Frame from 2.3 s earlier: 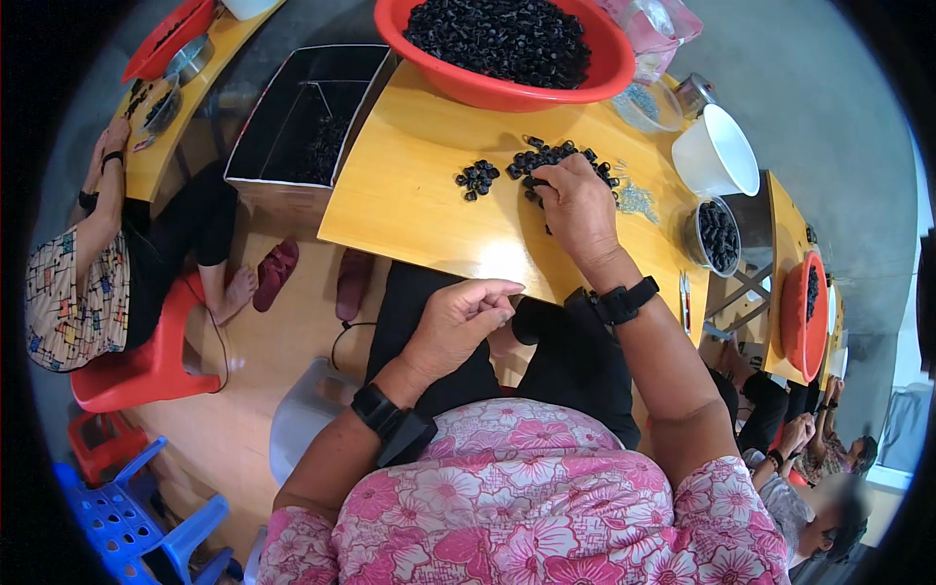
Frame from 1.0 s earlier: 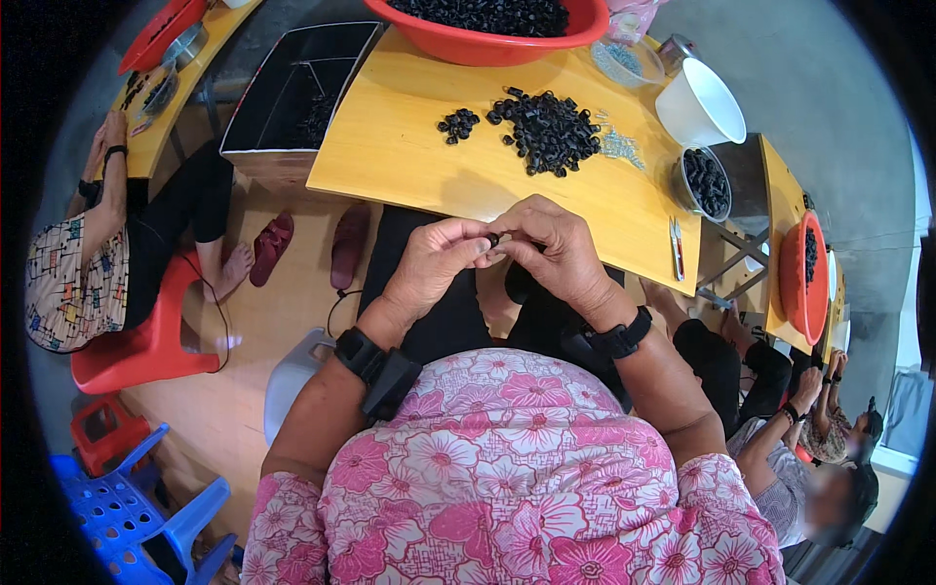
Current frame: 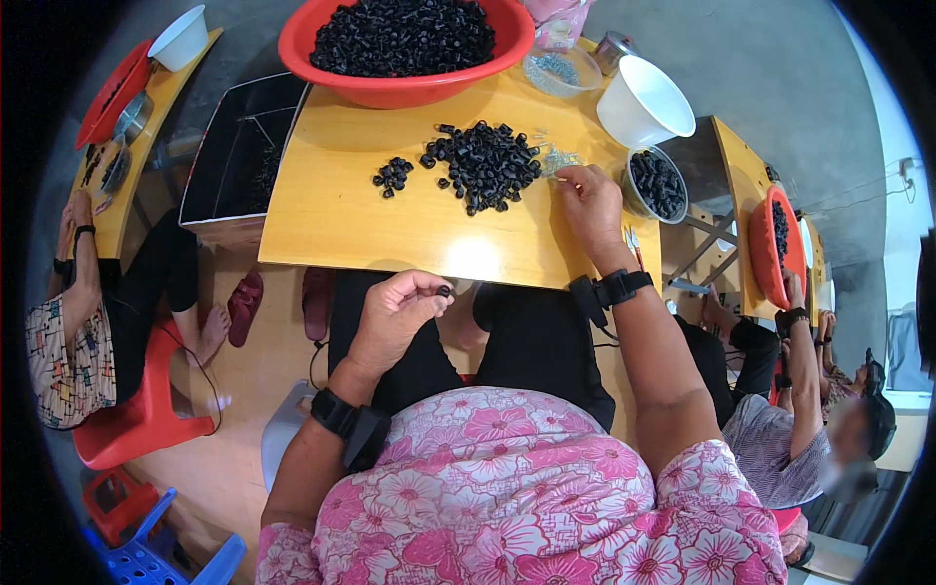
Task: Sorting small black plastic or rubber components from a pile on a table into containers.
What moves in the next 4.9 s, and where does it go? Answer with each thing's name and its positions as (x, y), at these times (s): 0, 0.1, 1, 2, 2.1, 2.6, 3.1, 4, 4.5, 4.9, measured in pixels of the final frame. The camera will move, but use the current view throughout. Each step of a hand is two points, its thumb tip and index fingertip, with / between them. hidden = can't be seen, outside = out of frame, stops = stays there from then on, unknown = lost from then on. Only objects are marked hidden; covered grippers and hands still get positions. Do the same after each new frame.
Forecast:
small black plastic clip piece: hidden hidden hidden hidden hidden hidden hidden (452, 180) (450, 206) (474, 283)
tiny metal spring: hidden hidden (556, 209) (456, 285) (455, 284) (444, 285) (444, 274) hidden hidden hidden
right hand: (564, 185)/(562, 188) (563, 184)/(563, 190) (558, 209)/(557, 204) (461, 287)/(462, 281) (459, 287)/(459, 279) (452, 288)/(453, 286) (463, 282)/(453, 272) (456, 185)/(455, 179) (458, 211)/(449, 202) (487, 287)/(475, 278)

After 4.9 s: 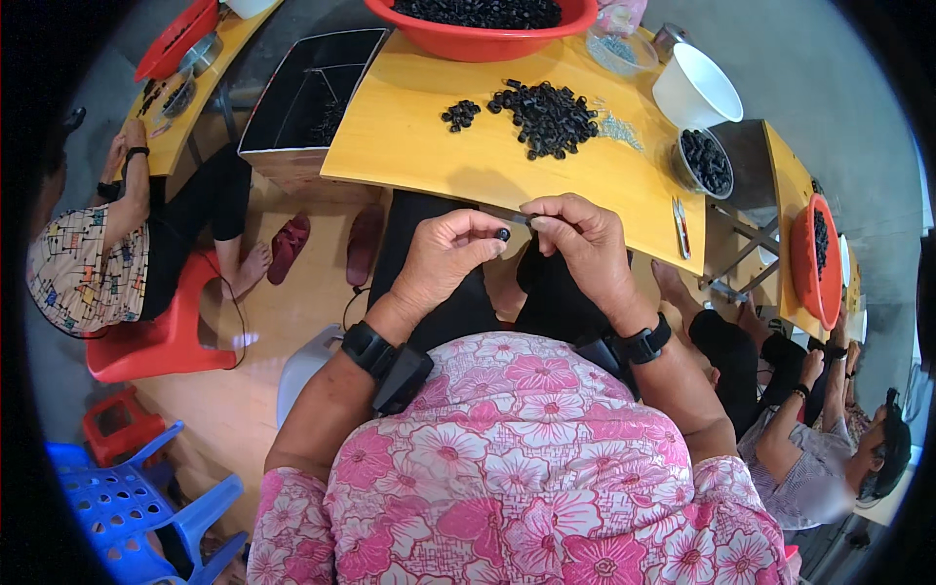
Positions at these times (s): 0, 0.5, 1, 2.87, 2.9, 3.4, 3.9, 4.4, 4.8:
small black plastic clip piece: (503, 234) (510, 251) (511, 255) (507, 258) (508, 257) (515, 246) (522, 254) (534, 258) (534, 253)
small black plastic clip piece: (528, 218) (519, 242) (516, 247) (511, 253) (512, 253) (518, 241) (525, 249) (538, 255) (538, 250)
left hand: (499, 247)/(503, 232) (506, 266)/(507, 255) (507, 265)/(508, 257) (497, 245)/(506, 242) (497, 244)/(505, 241) (507, 252)/(515, 252) (516, 260)/(516, 268) (521, 250)/(529, 262) (516, 250)/(535, 245)
right hand: (540, 223)/(529, 214) (526, 247)/(513, 237) (526, 246)/(512, 238) (512, 278)/(505, 240) (511, 278)/(505, 241) (526, 269)/(517, 230) (534, 274)/(520, 238) (546, 274)/(535, 237) (540, 268)/(540, 232)

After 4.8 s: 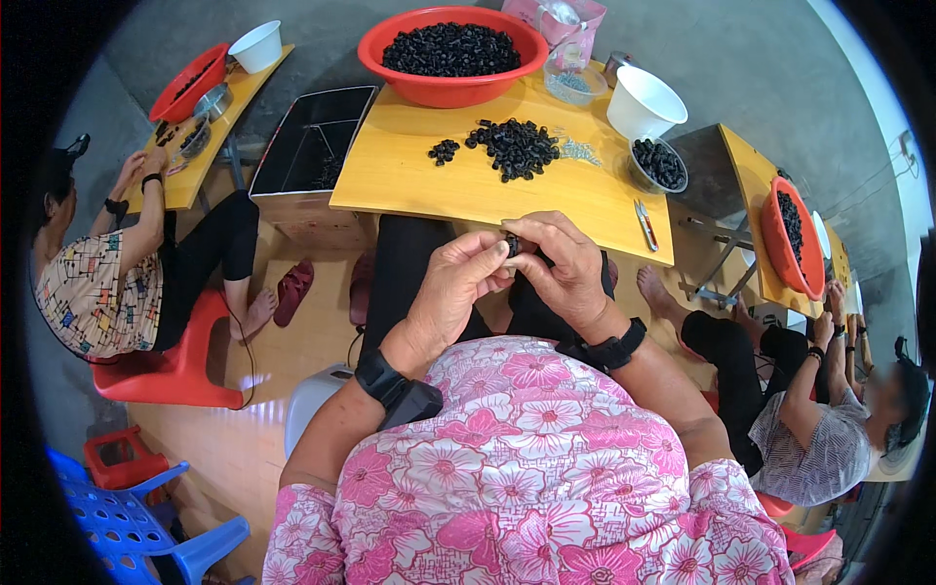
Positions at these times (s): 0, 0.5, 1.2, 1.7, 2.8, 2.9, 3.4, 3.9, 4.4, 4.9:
small black plastic clip piece: (512, 246) (527, 216) (518, 244) (520, 246) hidden hidden hidden hidden hidden hidden
small black plastic clip piece: (515, 243) (526, 212) (518, 238) (520, 240) hidden hidden hidden hidden hidden hidden
left hand: (497, 245)/(512, 242) (503, 263)/(497, 215) (528, 268)/(513, 206) (533, 270)/(523, 219) (480, 279)/(492, 261) stops
right hand: (518, 258)/(512, 224) (528, 227)/(527, 203) (524, 261)/(515, 224) (525, 258)/(516, 226) (672, 189)/(684, 179) (670, 183)/(678, 170) (572, 167)/(565, 155) (562, 170)/(557, 161) (560, 169)/(554, 158) (564, 174)/(560, 165)

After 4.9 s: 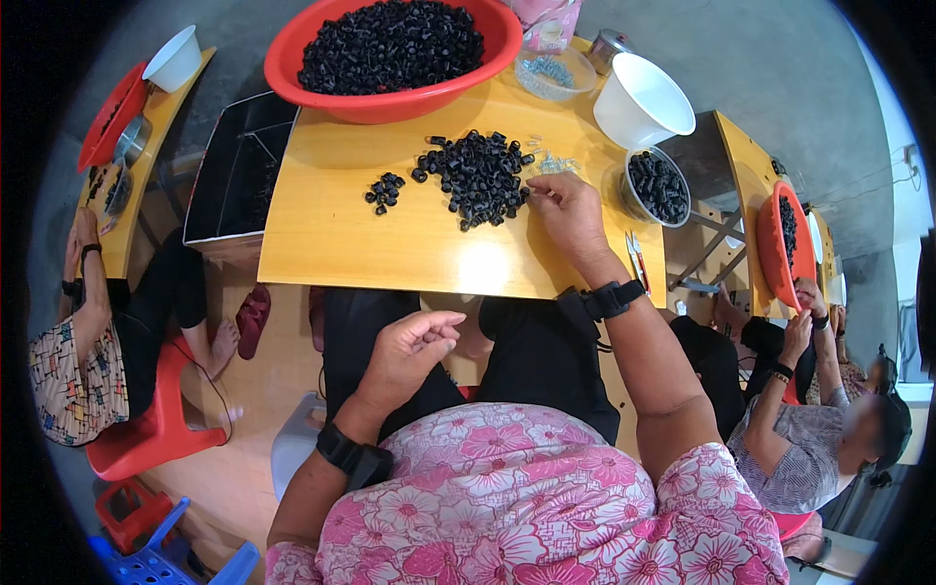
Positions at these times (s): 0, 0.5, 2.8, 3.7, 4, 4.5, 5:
small black plastic clip piece: (526, 192) (521, 199) (464, 320) stops
right hand: (539, 197)/(534, 184) (525, 210)/(526, 193) (591, 197)/(589, 192) (592, 197)/(591, 201) (595, 195)/(591, 195) (584, 194)/(583, 201) (580, 203)/(581, 201)

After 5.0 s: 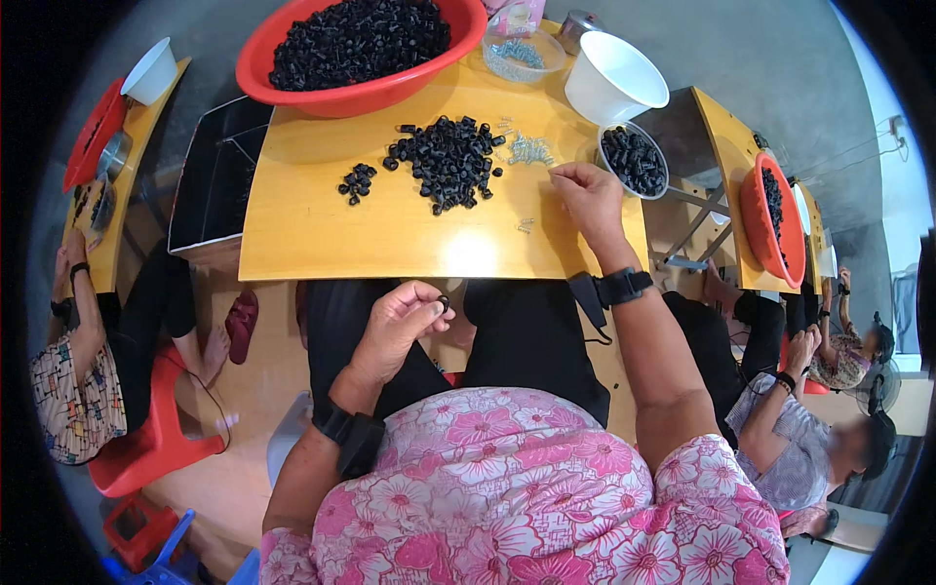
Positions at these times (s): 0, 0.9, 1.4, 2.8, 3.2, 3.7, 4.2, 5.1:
tiny metal spring: hidden hidden hidden (472, 264) (458, 297) (456, 292) (454, 288) hidden
right hand: (554, 181)/(555, 180) (523, 218)/(528, 194) (539, 221)/(549, 191) (492, 263)/(491, 259) (473, 299)/(470, 289) (470, 305)/(471, 292) (469, 293)/(459, 283) (497, 196)/(504, 187)

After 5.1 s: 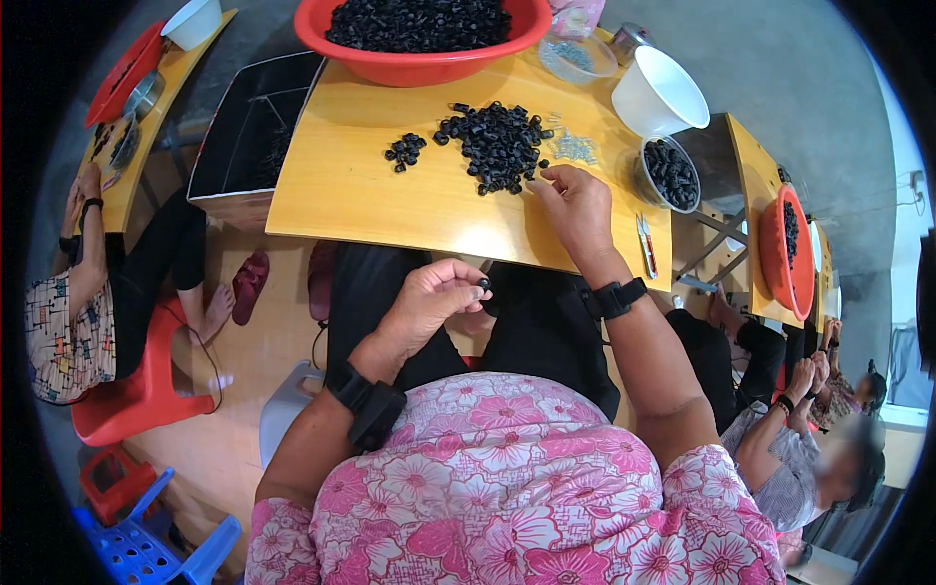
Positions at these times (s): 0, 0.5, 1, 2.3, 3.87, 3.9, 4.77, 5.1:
small black plastic clip piece: (529, 177) (539, 189) (528, 231) (487, 281) (485, 273) stops
left hand: (475, 291)/(481, 282) (475, 289)/(480, 281) (473, 284)/(478, 276) (476, 290)/(479, 279) (474, 283)/(480, 274) (474, 281)/(480, 272) (464, 268)/(478, 261) (464, 268)/(475, 263)
right hand: (539, 186)/(545, 179) (539, 195)/(542, 190) (532, 237)/(529, 229) (494, 274)/(489, 266) (490, 274)/(490, 269) (490, 273)/(489, 268) (483, 284)/(475, 257) (482, 287)/(471, 259)

